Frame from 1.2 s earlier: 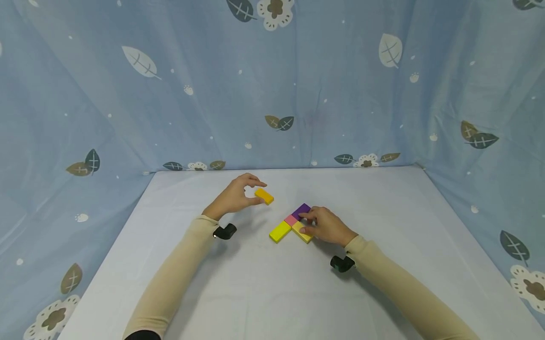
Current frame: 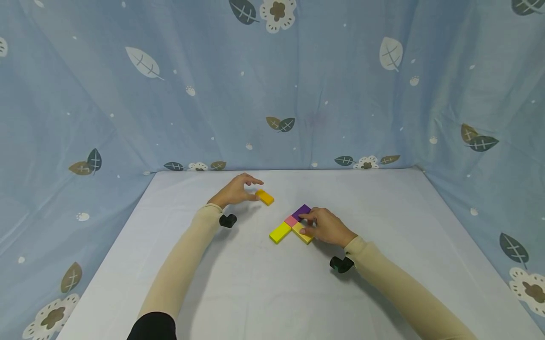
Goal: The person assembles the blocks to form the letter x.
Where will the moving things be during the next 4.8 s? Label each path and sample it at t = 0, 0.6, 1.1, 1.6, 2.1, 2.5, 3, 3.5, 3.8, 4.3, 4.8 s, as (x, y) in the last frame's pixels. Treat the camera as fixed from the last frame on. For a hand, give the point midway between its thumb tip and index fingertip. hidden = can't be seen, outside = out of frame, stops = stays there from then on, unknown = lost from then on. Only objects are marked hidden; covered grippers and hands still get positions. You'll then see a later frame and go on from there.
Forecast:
left hand: (259, 192) (261, 196) (264, 199) (264, 201) stops

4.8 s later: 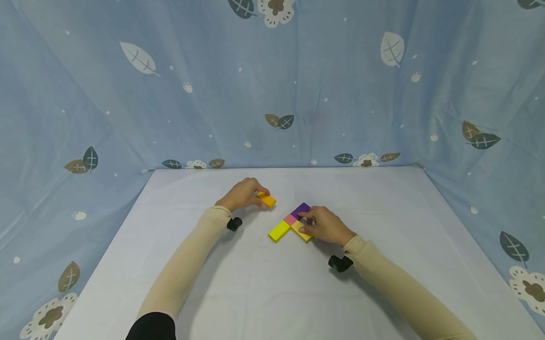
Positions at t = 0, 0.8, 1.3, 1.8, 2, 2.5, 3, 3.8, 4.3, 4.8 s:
orange rectangular block: (267, 199) (269, 200) (270, 202) (272, 203) (273, 203) (274, 205) (275, 207) (277, 210) stops
left hand: (265, 202) (268, 203) (269, 204) (271, 206) (272, 207) (273, 209) (274, 210) (277, 212) stops

